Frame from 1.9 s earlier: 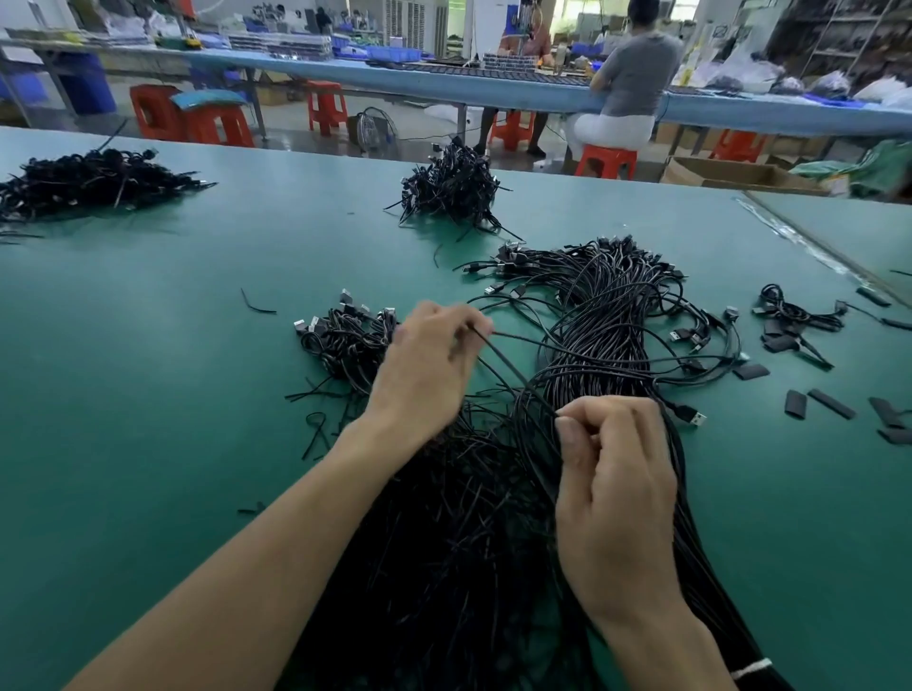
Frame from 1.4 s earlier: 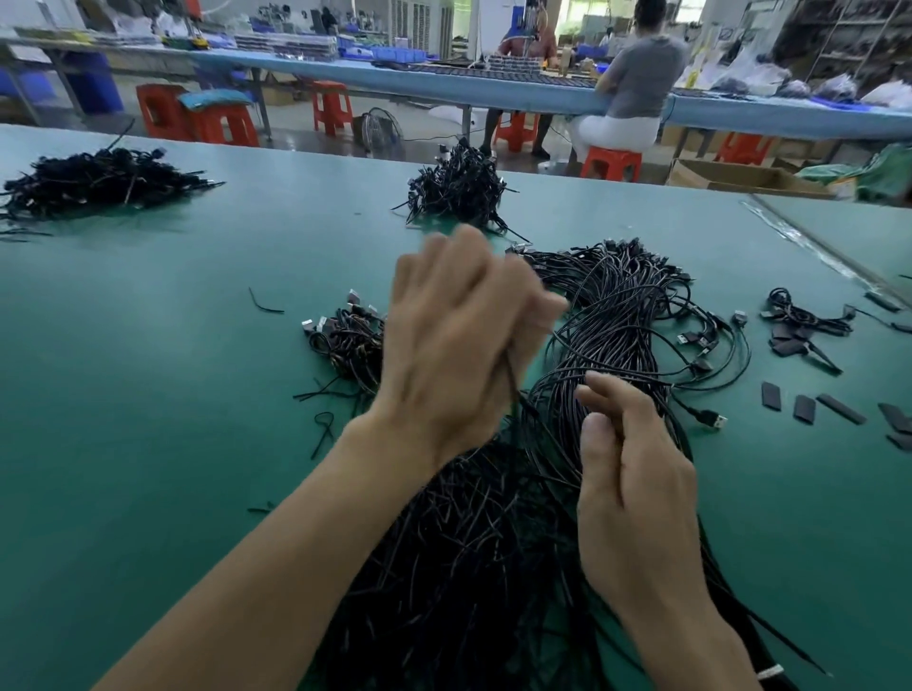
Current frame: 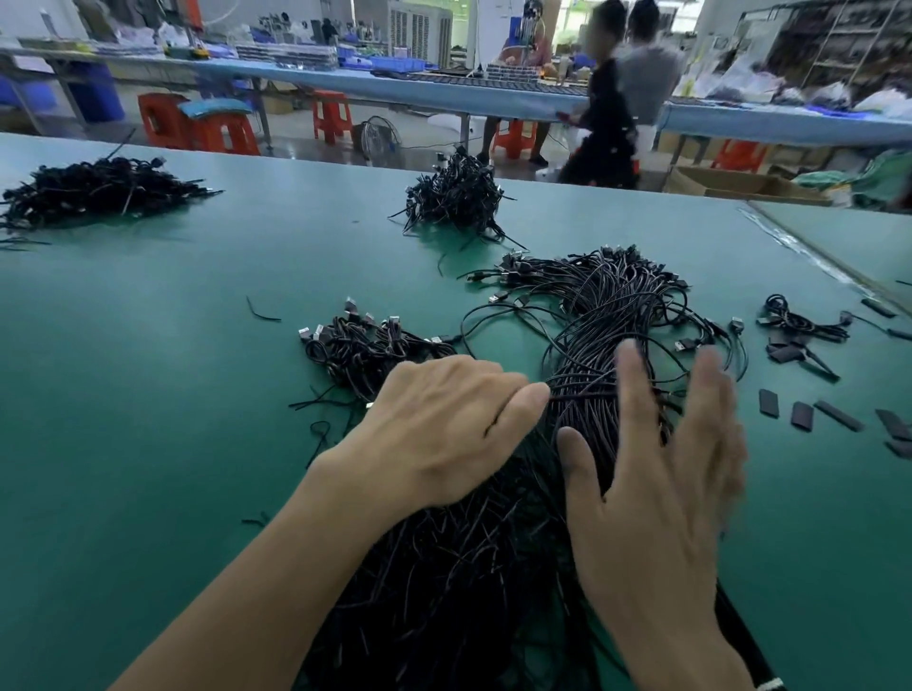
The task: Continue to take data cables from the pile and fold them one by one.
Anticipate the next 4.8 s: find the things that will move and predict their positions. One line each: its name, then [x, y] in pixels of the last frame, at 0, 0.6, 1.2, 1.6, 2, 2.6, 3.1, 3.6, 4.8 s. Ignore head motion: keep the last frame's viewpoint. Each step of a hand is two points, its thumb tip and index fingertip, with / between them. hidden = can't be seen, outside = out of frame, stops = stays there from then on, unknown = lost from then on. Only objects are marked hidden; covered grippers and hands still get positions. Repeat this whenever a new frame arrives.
black USB data cable: [550, 406] [574, 421] [515, 416] [548, 441] [503, 422] [524, 461] [491, 382] [527, 457] [514, 471]
left hand: [542, 378]/[486, 414] [592, 414]/[538, 506] [541, 363]/[581, 370] [562, 394]/[521, 507] [534, 331]/[599, 374] [558, 416]/[530, 516] [490, 310]/[542, 320] [567, 388]/[524, 493] [554, 385]/[574, 489]
right hand: [576, 424]/[633, 341] [597, 408]/[580, 427] [516, 463]/[506, 473] [557, 439]/[555, 439] [526, 438]/[514, 467] [554, 441]/[557, 448] [521, 454]/[499, 457] [560, 432]/[559, 442] [539, 437]/[548, 446]

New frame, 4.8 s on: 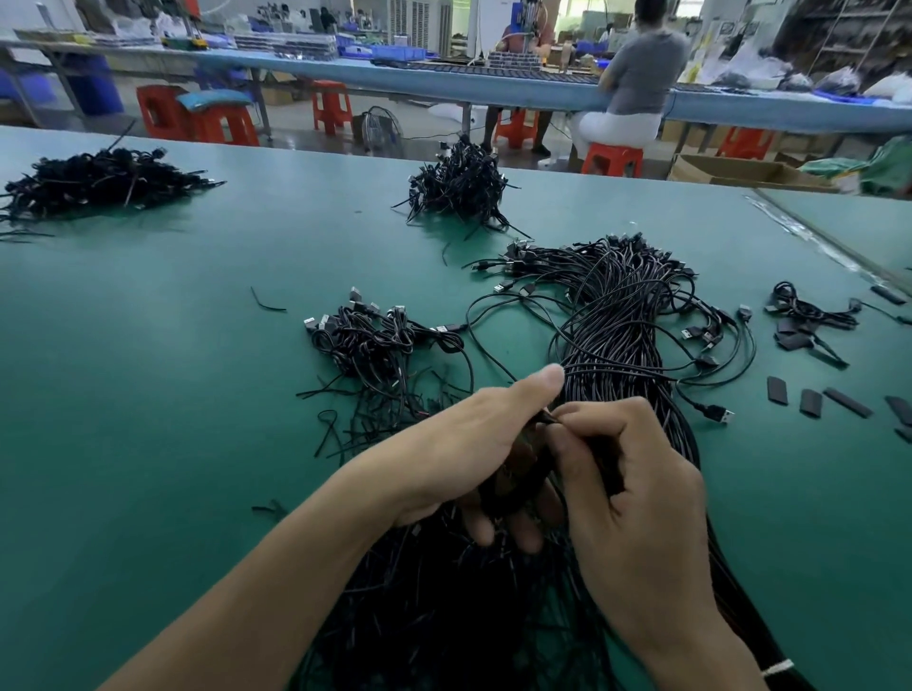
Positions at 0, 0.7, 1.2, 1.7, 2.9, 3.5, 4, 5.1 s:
black USB data cable: [524, 456] [523, 378] [496, 366] [574, 418] [537, 443] [526, 461] [531, 466] [593, 379]
black twist tie: hidden hidden hidden [536, 354] [516, 391] hidden hidden [597, 386]
left hand: [565, 370]/[585, 473] [516, 344]/[465, 410] [502, 331]/[447, 402] [575, 364]/[512, 443] [550, 386]/[511, 473] [542, 509]/[535, 516] [550, 512]/[542, 517] [594, 385]/[598, 391]
right hand: [550, 422]/[560, 430] [535, 443]/[568, 442] [485, 500]/[510, 530] [581, 402]/[573, 402] [558, 432]/[555, 447] [546, 441]/[529, 444] [533, 459]/[526, 445] [593, 407]/[557, 424]

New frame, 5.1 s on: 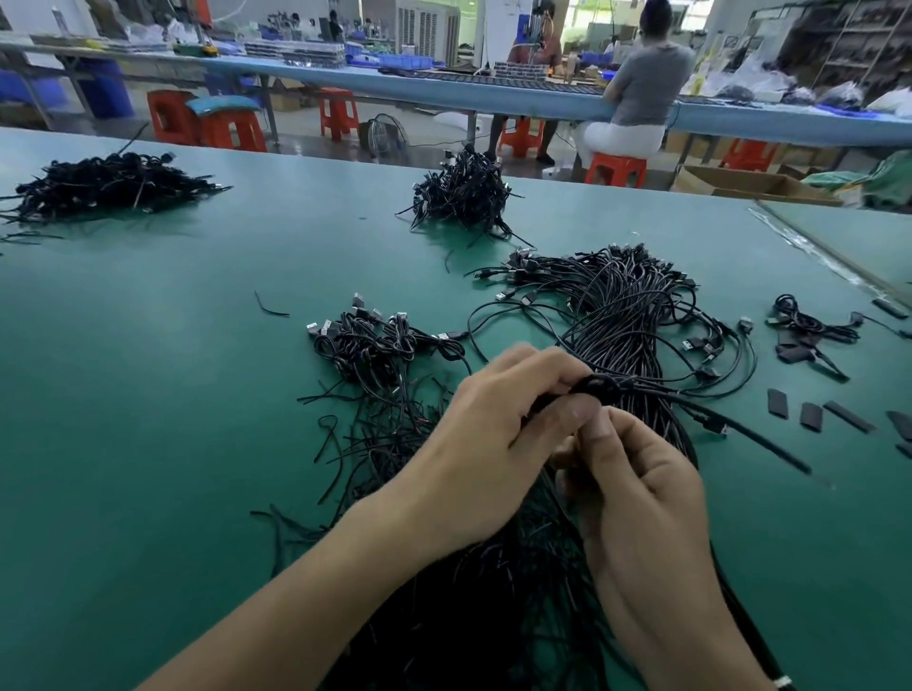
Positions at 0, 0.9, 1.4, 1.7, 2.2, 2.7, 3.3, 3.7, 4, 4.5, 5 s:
black USB data cable: [591, 390] [581, 402] [596, 404] [585, 418] [573, 402] [572, 431] [590, 409] [574, 402] [565, 406] [578, 410] [594, 397]
black twist tie: [596, 398] [571, 411] [583, 406] [579, 408] [572, 412] hidden hidden hidden hidden [587, 418] [584, 415]
left hand: [592, 397]/[597, 402] [561, 426]/[586, 362] [574, 395]/[555, 367] [546, 394]/[570, 395] [583, 434]/[594, 355] [581, 433]/[591, 441] [554, 435]/[570, 467] [595, 407]/[602, 412] [596, 428]/[551, 376] [580, 440]/[605, 403] [596, 442]/[570, 464]
right hand: [591, 418]/[556, 435] [573, 428]/[543, 454] [602, 418]/[567, 422] [579, 420]/[562, 424] [573, 422]/[551, 445] [595, 417]/[576, 438] [591, 419]/[579, 430] [555, 431]/[545, 445] [581, 430]/[572, 434] [591, 426]/[584, 430] [599, 412]/[579, 431]

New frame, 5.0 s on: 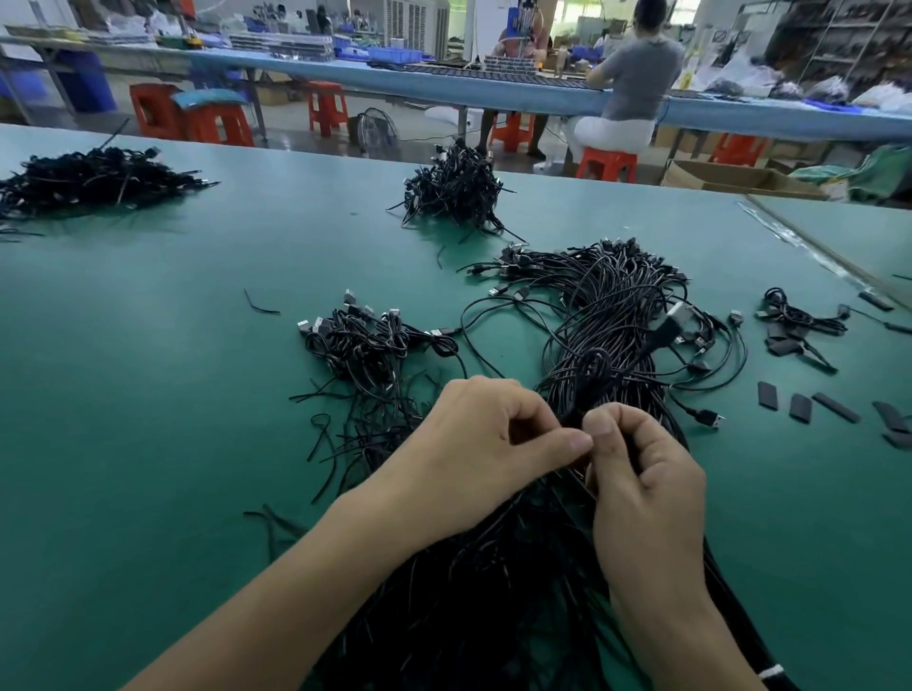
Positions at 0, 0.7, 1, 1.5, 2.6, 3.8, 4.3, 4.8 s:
black USB data cable: [589, 392] [586, 378] [483, 328] [379, 330] hidden hidden hidden hidden
black USB data cable: hidden hidden hidden hidden [465, 379] [542, 340] [575, 411] [466, 416]
left hand: [591, 438]/[565, 460] [575, 415]/[564, 409] [465, 329]/[457, 334] [390, 346]/[361, 314] [193, 226]/[271, 261] [484, 331]/[441, 364] [539, 434]/[458, 507] [470, 321]/[513, 312]
right hand: [594, 407]/[573, 426] [594, 414]/[571, 425] [580, 423]/[578, 419] [530, 467]/[536, 467] [648, 403]/[636, 428] [662, 404]/[615, 419] [659, 398]/[641, 408] [490, 469]/[475, 469]

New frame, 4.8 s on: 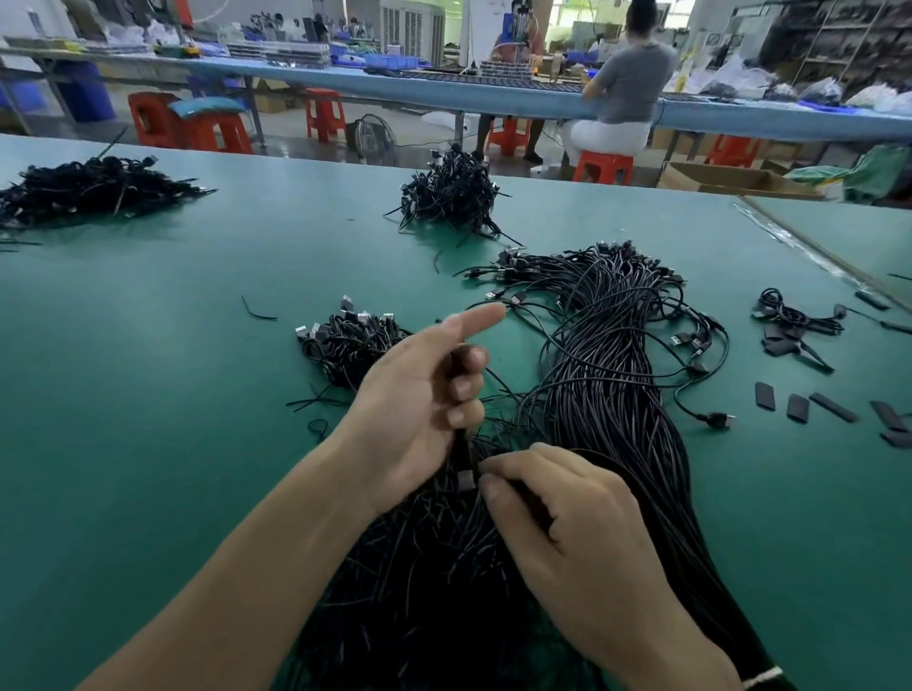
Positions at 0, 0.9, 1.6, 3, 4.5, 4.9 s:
black USB data cable: [462, 420] [502, 376] [512, 455] [497, 461] [482, 374] [490, 388]
left hand: [465, 325]/[507, 316] [515, 330]/[518, 406] [540, 407]/[505, 499] [553, 405]/[501, 473] [480, 332]/[432, 411] [484, 341]/[456, 436]
right hand: [486, 473]/[471, 473] [554, 422]/[518, 438] [541, 433]/[536, 442] [530, 439]/[536, 442] [504, 469]/[517, 494] [486, 467]/[493, 481]

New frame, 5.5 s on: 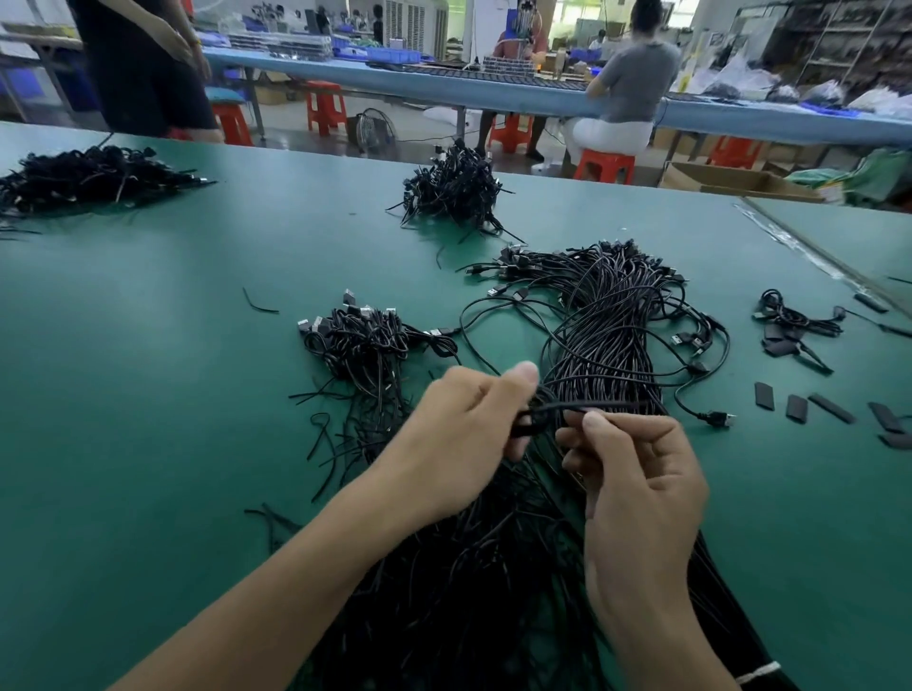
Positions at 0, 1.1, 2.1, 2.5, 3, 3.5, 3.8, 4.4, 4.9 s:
black USB data cable: [534, 417] [515, 435] [505, 466] [518, 443] [567, 403] [557, 413] [576, 392] [558, 431] [579, 394]
left hand: [533, 359]/[529, 458] [533, 394]/[503, 459] [520, 494]/[514, 477] [529, 465]/[532, 460] [563, 421]/[579, 393] [597, 426]/[599, 416] [561, 433]/[554, 362] [536, 412]/[590, 425] [568, 457]/[585, 456]
right hand: [586, 416]/[598, 422] [520, 441]/[510, 444] [521, 455]/[508, 454] [539, 433]/[529, 444] [576, 411]/[603, 422] [588, 417]/[612, 425] [579, 416]/[611, 428] [566, 425]/[601, 439] [594, 416]/[636, 446]

